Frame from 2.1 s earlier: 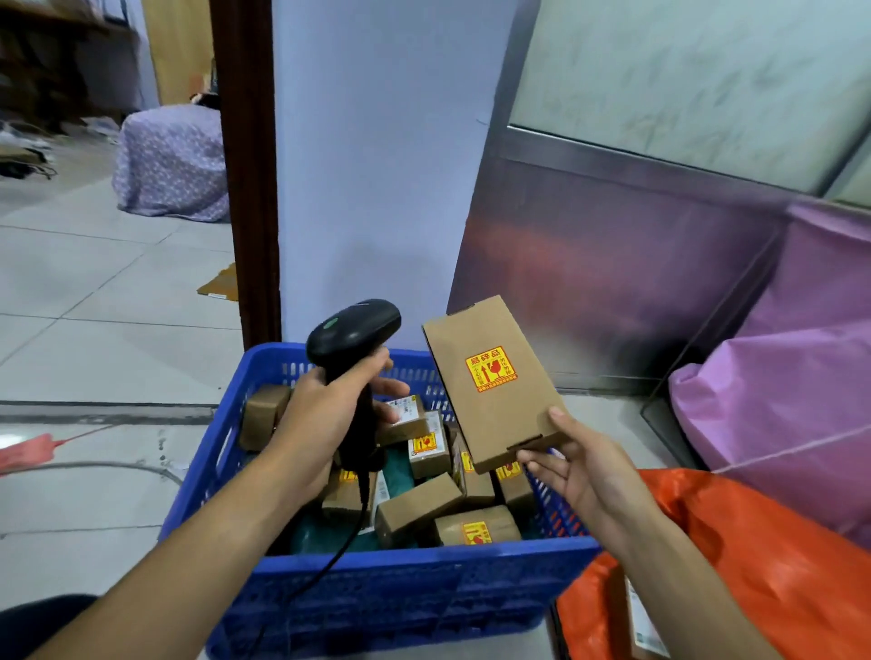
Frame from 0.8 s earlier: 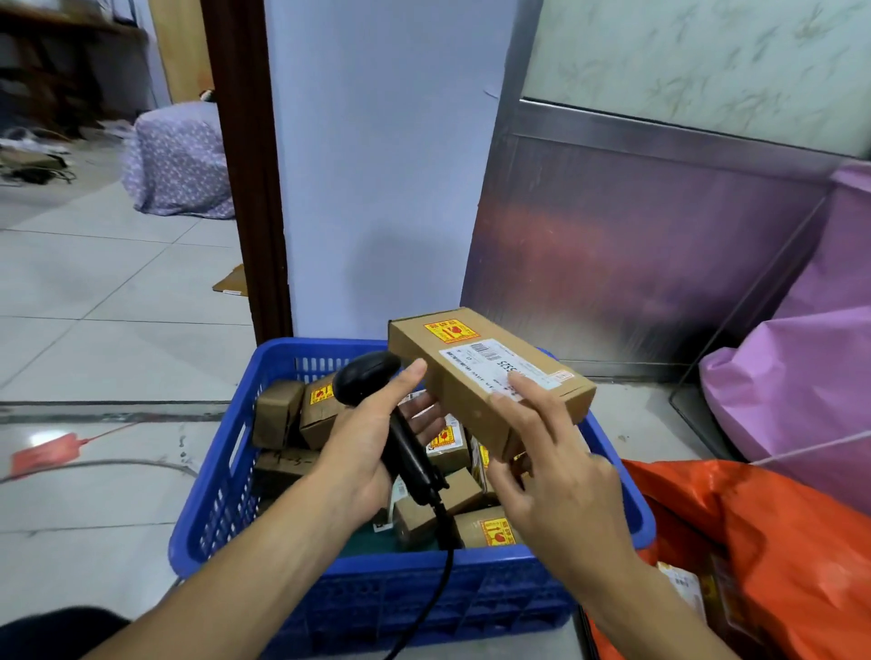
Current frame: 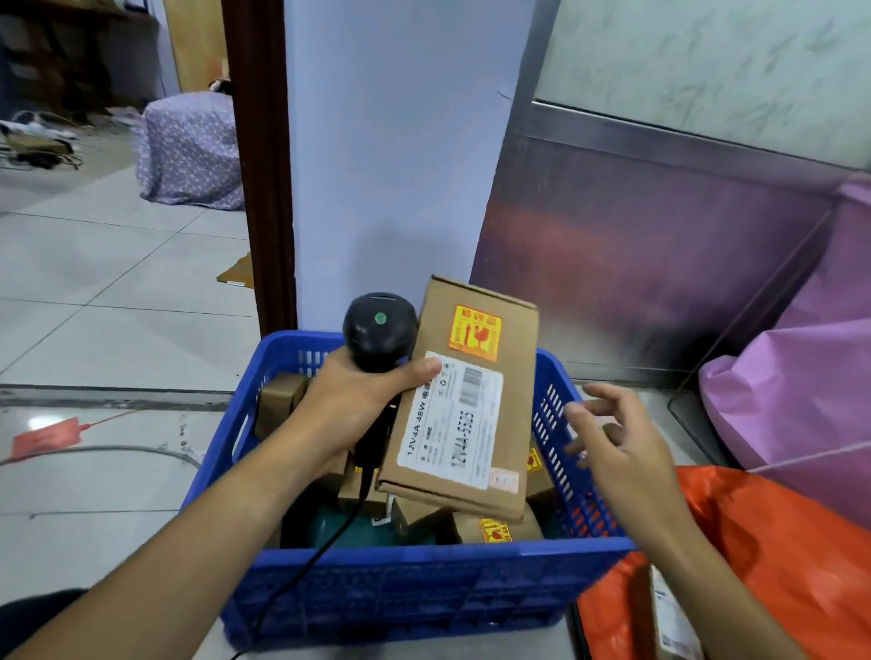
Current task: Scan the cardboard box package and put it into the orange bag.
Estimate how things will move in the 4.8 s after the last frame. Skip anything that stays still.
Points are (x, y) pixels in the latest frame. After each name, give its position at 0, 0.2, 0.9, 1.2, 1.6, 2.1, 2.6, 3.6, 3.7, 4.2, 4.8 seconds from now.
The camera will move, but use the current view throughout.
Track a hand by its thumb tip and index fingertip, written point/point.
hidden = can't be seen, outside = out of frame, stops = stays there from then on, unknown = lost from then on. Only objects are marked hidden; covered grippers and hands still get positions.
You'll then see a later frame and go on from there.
black handheld barcode scanner: (378, 354) (418, 396) (363, 349) (390, 362) (415, 380) (424, 395) (431, 404) (426, 397) (426, 398) (422, 392) (451, 382)
wide flat cardboard box labeled 12V4A-5525: (463, 397) (462, 500) (581, 393) (580, 377) (582, 383) (588, 384) (590, 385) (587, 384) (584, 384) (581, 383) (609, 406)
left hand: (437, 370)/(429, 363) (459, 447)/(454, 429) (403, 343)/(397, 357) (427, 371)/(420, 386) (455, 395)/(436, 415) (464, 417)/(435, 436) (468, 434)/(435, 444) (463, 425)/(429, 438) (463, 425)/(429, 438) (459, 413)/(433, 431) (497, 397)/(491, 411)
right hand: (570, 402)/(581, 382) (579, 401)/(571, 379) (617, 390)/(631, 391) (625, 385)/(638, 375) (629, 387)/(643, 372) (632, 386)/(648, 371) (633, 387)/(647, 371) (627, 387)/(642, 371) (623, 386)/(639, 372) (626, 384)/(638, 371) (737, 419)/(682, 425)

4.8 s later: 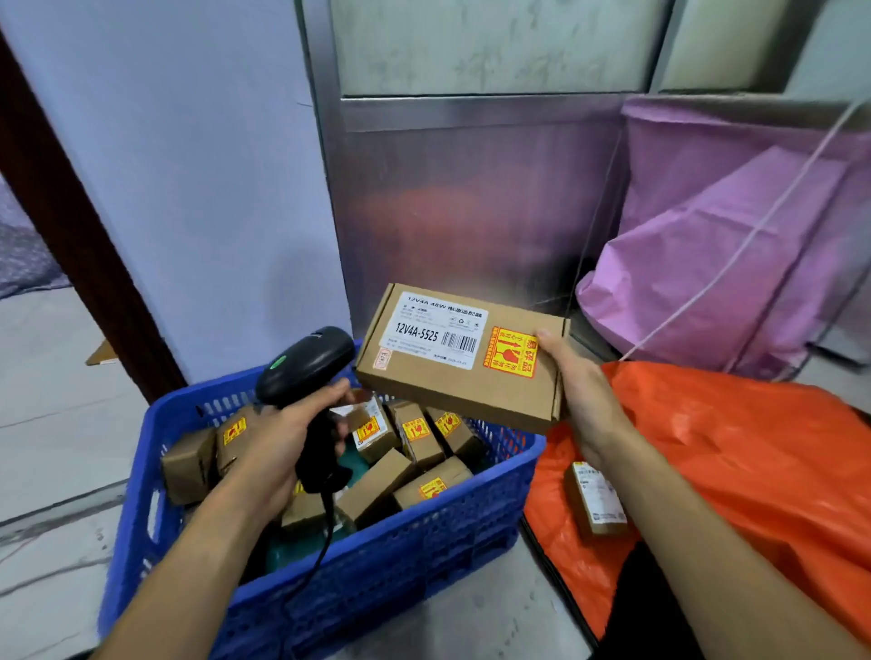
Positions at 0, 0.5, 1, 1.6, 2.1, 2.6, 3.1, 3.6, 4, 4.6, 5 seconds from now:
black handheld barcode scanner: (308, 386) (450, 398) (552, 463) (563, 491) (567, 489) (559, 474) (435, 401) (248, 437) (223, 405) (231, 377) (230, 378)
wide flat cardboard box labeled 12V4A-5525: (463, 354) (554, 417) (598, 503) (602, 528) (603, 487) (605, 494) stops
left hand: (350, 384)/(355, 397) (484, 396)/(476, 402) (577, 478)/(564, 490) (583, 509)/(573, 528) (586, 509)/(595, 517) (581, 492)/(584, 511) (467, 412)/(457, 439) (284, 440)/(283, 451) (252, 416)/(254, 428) (252, 395)/(252, 400) (249, 398)/(250, 401)
right hand: (537, 331)/(509, 350) (619, 448)/(616, 423) (655, 547)/(644, 542) (653, 557)/(650, 549) (653, 499)/(646, 505) (662, 507)/(658, 518) (657, 442)/(659, 458) (502, 387)/(497, 399) (405, 430)/(417, 436) (338, 504)/(346, 480) (335, 504)/(349, 489)

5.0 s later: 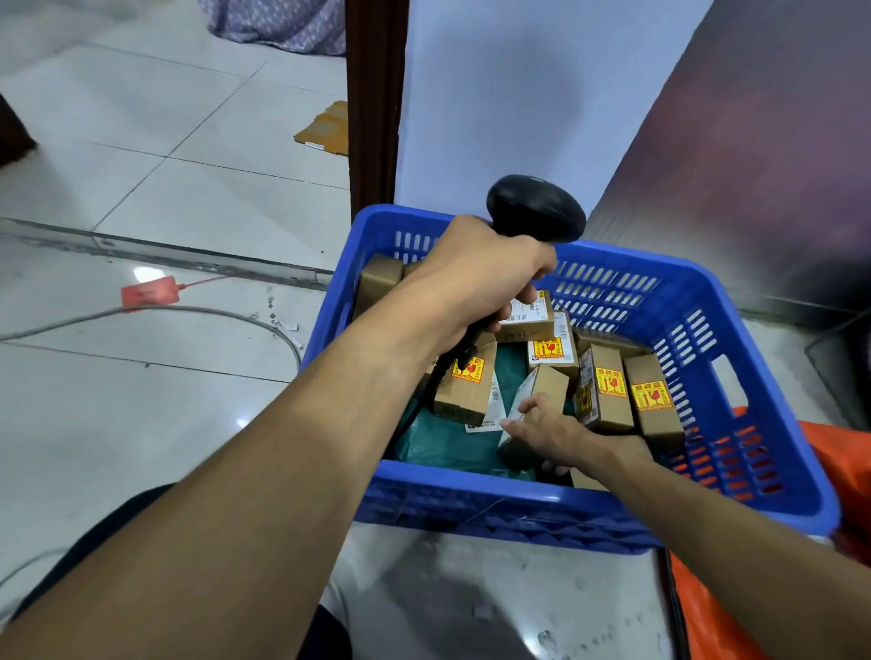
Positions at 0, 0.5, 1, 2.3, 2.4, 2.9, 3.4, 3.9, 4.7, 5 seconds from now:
black handheld barcode scanner: (528, 227) (505, 211) (536, 233) (669, 360) (666, 359) (664, 354) (602, 292) (594, 277) (677, 318) (669, 316)
small cardboard box with white label, marked 8-22: (533, 412) (595, 292) (692, 304) (710, 465) (713, 460) (734, 439) (715, 313) (763, 295) (772, 311) (733, 329)
left hand: (541, 268)/(532, 271) (530, 241)/(522, 249) (586, 233)/(568, 270) (724, 438)/(701, 396) (708, 437)/(696, 402) (712, 438)/(686, 400) (671, 329)/(645, 319) (654, 293)/(634, 297) (721, 356)/(690, 386) (717, 354)/(681, 383)
right hand: (502, 416)/(518, 407) (632, 324)/(654, 263) (849, 334)/(838, 306) (821, 353)/(749, 366) (839, 353)/(765, 361) outside/(783, 339) (835, 328)/(742, 323) (799, 329)/(746, 310) (780, 334)/(796, 319) (733, 358)/(770, 336)

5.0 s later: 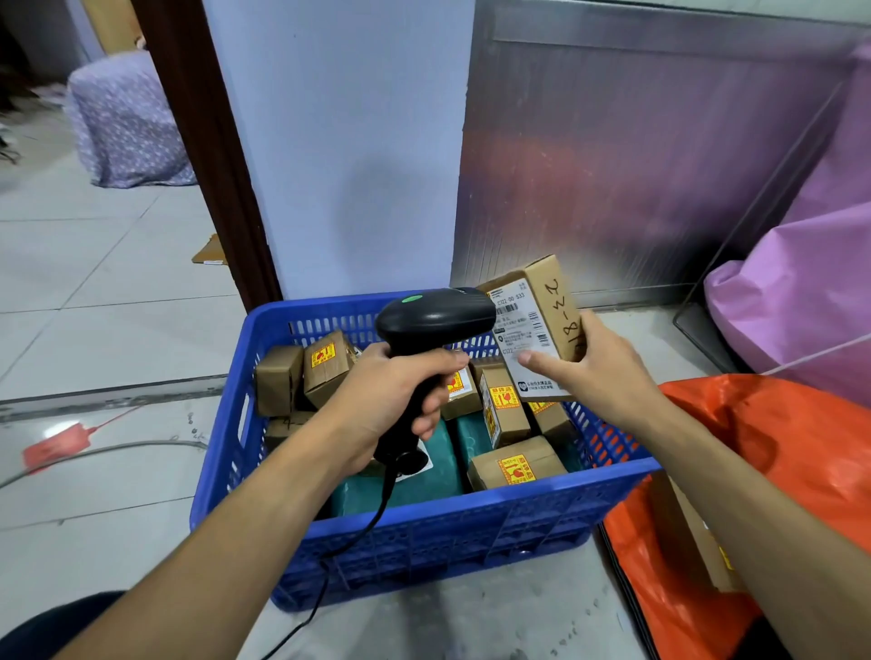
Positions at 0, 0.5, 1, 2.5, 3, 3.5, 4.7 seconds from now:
black handheld barcode scanner: (429, 342) (421, 344) (421, 345) (590, 366) (568, 381) (555, 375) (398, 294)
small cardboard box with white label, marked 8-22: (533, 331) (532, 328) (532, 328) (692, 358) (725, 517) (728, 513) hidden
left hand: (470, 358)/(448, 384) (460, 359)/(434, 382) (458, 359)/(432, 382) (645, 370)/(612, 374) (607, 389)/(595, 402) (594, 384)/(584, 402) (424, 301)/(422, 310)
right hand: (521, 353)/(550, 329) (523, 351)/(552, 323) (523, 351)/(552, 325) (707, 376)/(715, 363) (757, 534)/(745, 538) (761, 540)/(766, 573) (562, 372)/(573, 378)

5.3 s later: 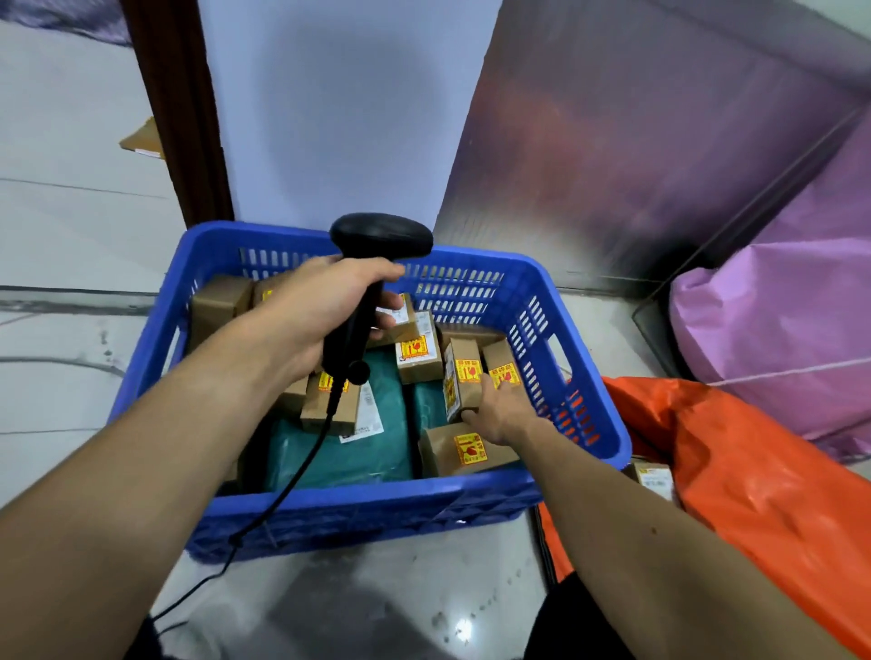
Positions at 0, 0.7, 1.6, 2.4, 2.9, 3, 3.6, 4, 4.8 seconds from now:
black handheld barcode scanner: (374, 261) (400, 263) (461, 293) (428, 261) (439, 270) (444, 273) (457, 287) (473, 294) (471, 300)
small cardboard box with yellow fragile sticker on its white label: (463, 378) (475, 378) (547, 306) (532, 283) (527, 295) (520, 297) (564, 307) (572, 309) (573, 310)
left hand: (404, 264)/(399, 272) (427, 268)/(421, 274) (499, 302)/(482, 293) (477, 266)/(458, 263) (484, 277)/(466, 269) (484, 280)/(469, 270) (491, 302)/(486, 299) (506, 318)/(499, 333) (512, 316)/(498, 329)
right hand: (466, 412)/(482, 372) (470, 386)/(477, 379) (589, 355)/(571, 345) (600, 329)/(547, 310) (557, 353)/(534, 332) (545, 362)/(532, 331) (550, 336)/(580, 320) (558, 339)/(589, 320) (558, 340)/(588, 322)

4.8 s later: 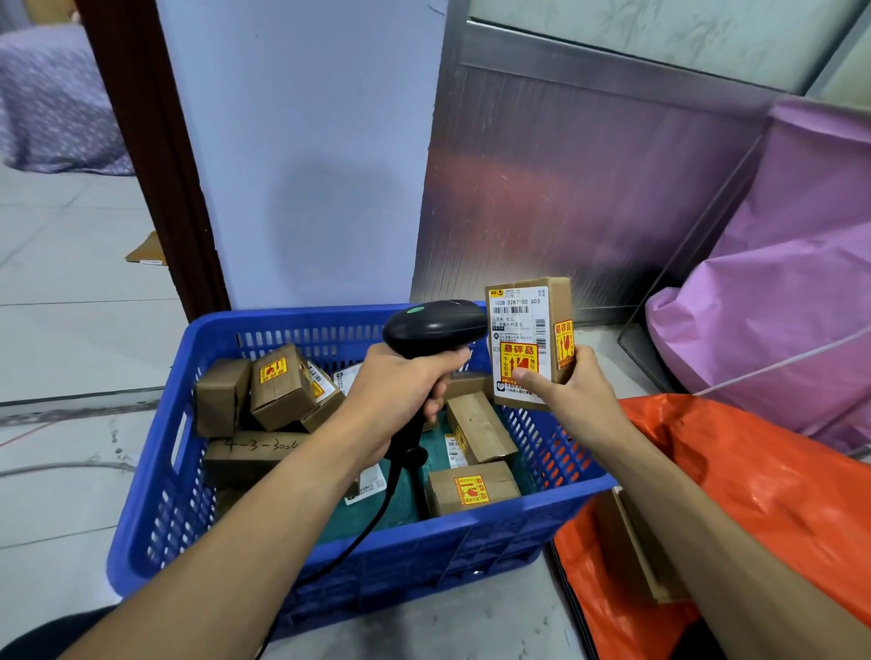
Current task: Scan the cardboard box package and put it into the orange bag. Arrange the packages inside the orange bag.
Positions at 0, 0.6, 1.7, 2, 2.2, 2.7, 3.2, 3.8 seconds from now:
black handheld barcode scanner: (430, 346) (448, 355) (664, 503) (653, 509) (659, 504) (682, 497) (706, 487) (803, 489)
small cardboard box with yellow fragile sticker on its white label: (529, 342) (579, 345) (719, 633) outside outside stops
large orange zippered bag: (742, 514) (742, 514) (742, 514) (742, 514) (742, 514) outside outside outside
left hand: (466, 353)/(458, 366) (489, 357)/(487, 359) (688, 531)/(668, 542) (678, 534)/(655, 541) (682, 532)/(659, 540) (700, 524)/(680, 535) (724, 515)/(727, 516) (793, 520)/(800, 517)
right hand: (520, 370)/(546, 350) (562, 375)/(591, 355) unknown

